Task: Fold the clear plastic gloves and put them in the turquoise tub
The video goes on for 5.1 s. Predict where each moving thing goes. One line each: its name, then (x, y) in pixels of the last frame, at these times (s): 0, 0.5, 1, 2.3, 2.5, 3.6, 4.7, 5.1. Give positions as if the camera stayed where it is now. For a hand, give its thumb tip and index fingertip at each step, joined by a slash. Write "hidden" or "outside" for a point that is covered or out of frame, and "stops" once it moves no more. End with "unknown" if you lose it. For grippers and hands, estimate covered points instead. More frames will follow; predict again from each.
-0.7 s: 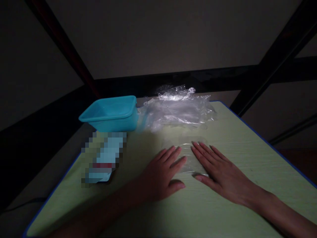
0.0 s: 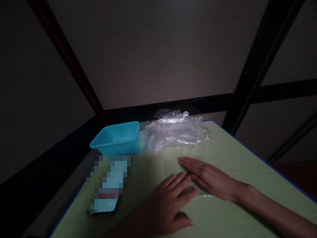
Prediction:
clear plastic glove: (187, 177) (188, 173) (186, 175) (191, 171) (198, 180) (186, 198) (179, 190) (180, 191)
left hand: (194, 228)/(197, 190) (195, 229)/(196, 192) (180, 198)/(185, 190) (173, 185)/(178, 190) (171, 182)/(173, 187) (167, 173)/(161, 160) (156, 165)/(153, 160) (156, 165)/(154, 159)
right hand: (190, 177)/(179, 164) (194, 200)/(181, 167) (205, 202)/(205, 202) (210, 172)/(210, 178) (217, 172)/(219, 180) (195, 175)/(193, 179) (197, 196)/(179, 167) (203, 205)/(181, 171)

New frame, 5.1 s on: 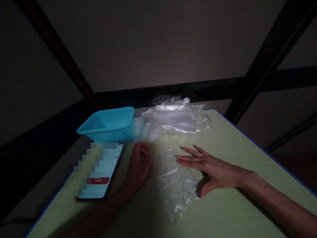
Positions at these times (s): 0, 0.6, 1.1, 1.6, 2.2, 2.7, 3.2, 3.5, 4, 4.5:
clear plastic glove: (173, 181) (175, 173) (178, 170) (177, 170) (177, 169) (176, 168) (179, 169) stops
left hand: (149, 154)/(147, 148) (149, 154)/(148, 149) (158, 161)/(158, 154) (156, 159)/(155, 153) (154, 156)/(152, 152) (153, 156)/(152, 153) (163, 178)/(173, 167) stops
right hand: (196, 195)/(176, 161) (200, 204)/(184, 157) (192, 186)/(182, 156) (192, 186)/(185, 153) (192, 186)/(186, 154) (195, 196)/(185, 175) (212, 194)/(196, 190) (213, 195)/(197, 194) (209, 194)/(203, 198) (205, 193)/(201, 197)

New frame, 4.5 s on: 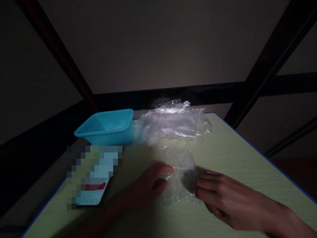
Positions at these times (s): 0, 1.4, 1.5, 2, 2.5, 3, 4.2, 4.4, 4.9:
clear plastic glove: (178, 176) (181, 169) (180, 168) (179, 166) (180, 161) (179, 161) (182, 174) (183, 176) (180, 176)
left hand: (164, 184)/(173, 174) (168, 178)/(176, 178) (168, 178)/(175, 177) (161, 179)/(167, 165) (159, 169)/(161, 156) (159, 167)/(158, 153) (167, 179)/(170, 163) (167, 180)/(172, 164) (165, 175)/(166, 159)
right hand: (205, 201)/(201, 206) (197, 183)/(190, 179) (197, 180)/(190, 180) (197, 168)/(198, 176) (195, 159)/(201, 168) (195, 159)/(193, 152) (196, 161)/(191, 147) stops

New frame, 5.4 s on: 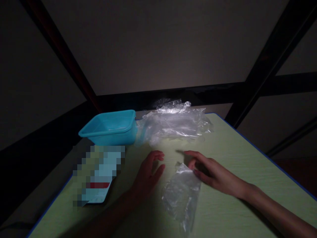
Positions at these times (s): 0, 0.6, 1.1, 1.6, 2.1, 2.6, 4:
clear plastic glove: (182, 195) (181, 199) (182, 200) (181, 203) stops
left hand: (163, 165)/(163, 158) (180, 164)/(181, 154) (180, 161)/(182, 153) (179, 158)/(181, 154) (178, 161)/(180, 154) (178, 162)/(180, 154) (179, 169)/(183, 157)
right hand: (195, 171)/(183, 154) (190, 168)/(185, 156) (190, 169)/(185, 156) (191, 179)/(182, 166) (191, 177)/(182, 163) (188, 170)/(182, 157) (191, 170)/(185, 158)

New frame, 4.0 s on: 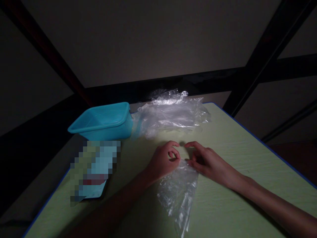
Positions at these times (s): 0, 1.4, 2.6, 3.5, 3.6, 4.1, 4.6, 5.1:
clear plastic glove: (179, 194) (186, 193) (189, 191) stops
left hand: (176, 160)/(180, 148) (176, 160)/(180, 151) (198, 200)/(208, 178) (204, 237)/(214, 197) outside/(215, 204) outside/(221, 212) outside (185, 186)/(187, 159)
right hand: (189, 160)/(182, 149) (194, 166)/(190, 146) (197, 157)/(192, 145) (196, 157)/(191, 144) (196, 158)/(191, 144) (196, 158)/(192, 145) (195, 158)/(191, 145) (195, 153)/(192, 147)

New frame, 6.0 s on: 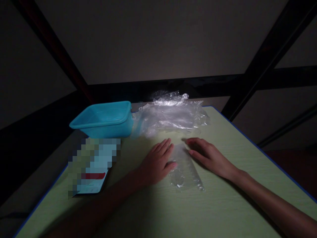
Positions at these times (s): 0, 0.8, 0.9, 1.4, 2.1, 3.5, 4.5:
clear plastic glove: (184, 168) (184, 168) (183, 168) (177, 163) (172, 156) (175, 158) (176, 158)
left hand: (176, 164)/(174, 147) (177, 164)/(174, 144) (175, 161)/(171, 140) (175, 149)/(174, 154) (167, 147)/(166, 155) (164, 150)/(167, 148) (170, 149)/(167, 156)
right hand: (189, 151)/(185, 143) (180, 147)/(181, 140) (179, 145)/(180, 137) (181, 140)/(186, 130) (177, 154)/(175, 150) (180, 150)/(178, 147) (181, 147)/(179, 147)

